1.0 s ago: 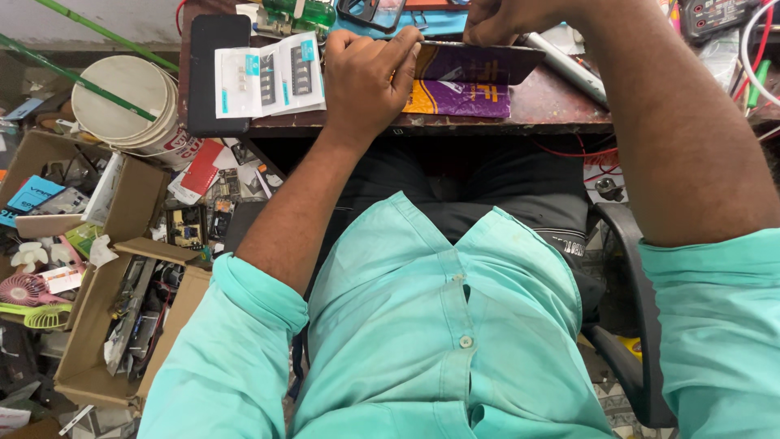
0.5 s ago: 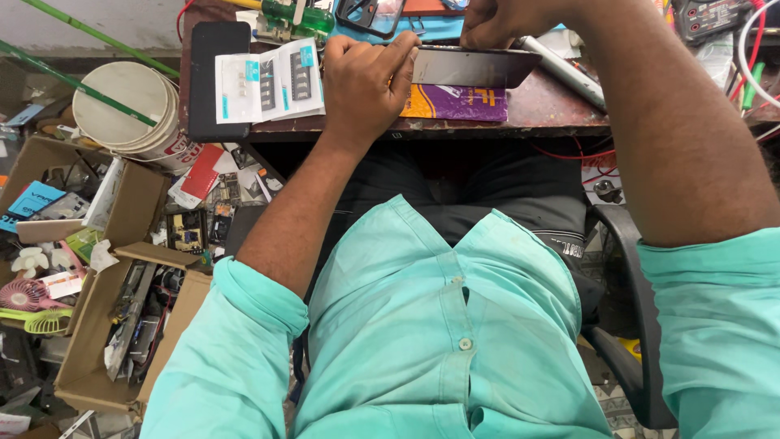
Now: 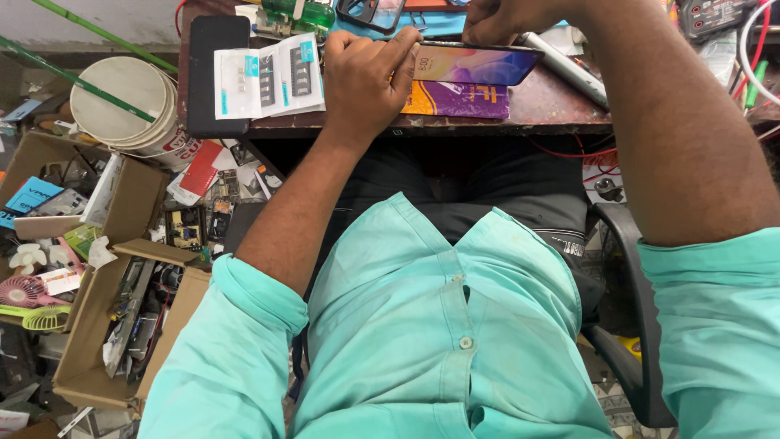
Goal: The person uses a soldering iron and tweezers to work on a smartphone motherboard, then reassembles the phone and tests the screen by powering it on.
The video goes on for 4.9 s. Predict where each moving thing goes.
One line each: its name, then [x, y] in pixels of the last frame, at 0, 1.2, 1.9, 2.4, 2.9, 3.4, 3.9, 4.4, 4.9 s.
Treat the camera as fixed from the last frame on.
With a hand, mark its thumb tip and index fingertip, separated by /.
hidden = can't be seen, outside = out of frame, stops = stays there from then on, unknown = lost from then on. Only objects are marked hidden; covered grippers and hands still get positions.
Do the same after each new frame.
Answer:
opened smartphone: [468, 63] [467, 62] [468, 65] [469, 61] [454, 89] [456, 93] [459, 85] stops
left hand: [417, 47]/[414, 30] [417, 44]/[416, 32] [417, 46]/[416, 32] [416, 46]/[415, 31] [432, 102]/[415, 46] [422, 132]/[425, 55] [424, 122]/[425, 57] [424, 123]/[417, 53] [430, 126]/[419, 55]
right hand: [473, 41]/[474, 27] [481, 45]/[480, 23] [475, 40]/[477, 27] [510, 66]/[512, 32] [498, 107]/[495, 93] [496, 122]/[498, 107] [766, 8]/outside [767, 11]/outside [516, 70]/[524, 64]

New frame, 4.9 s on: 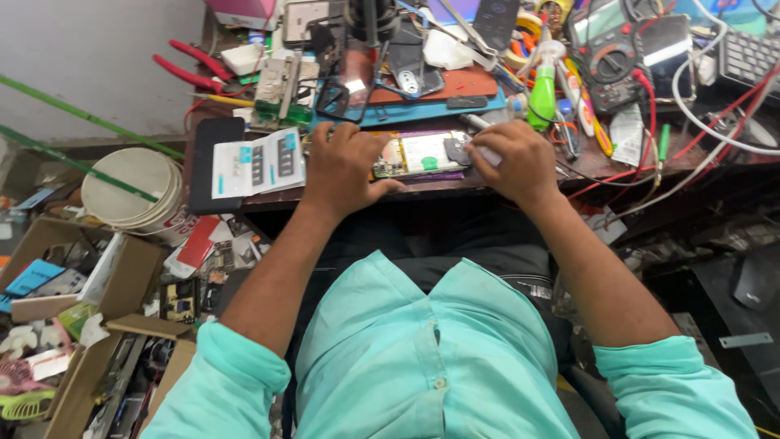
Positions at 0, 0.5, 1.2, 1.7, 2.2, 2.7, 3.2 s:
blue phone frame: [399, 56] [414, 61] [447, 59] [445, 52] stops
left hand: [402, 192]/[387, 136] [405, 185]/[384, 167] [393, 170]/[394, 161] outside [422, 296]/[466, 269] [379, 187]/[367, 176] [378, 178]/[364, 178]
right hand: [469, 142]/[475, 137] [414, 79]/[420, 73] [516, 103]/[513, 102] [480, 84]/[474, 84] [481, 78]/[477, 63] [467, 152]/[458, 135] [474, 157]/[463, 141]

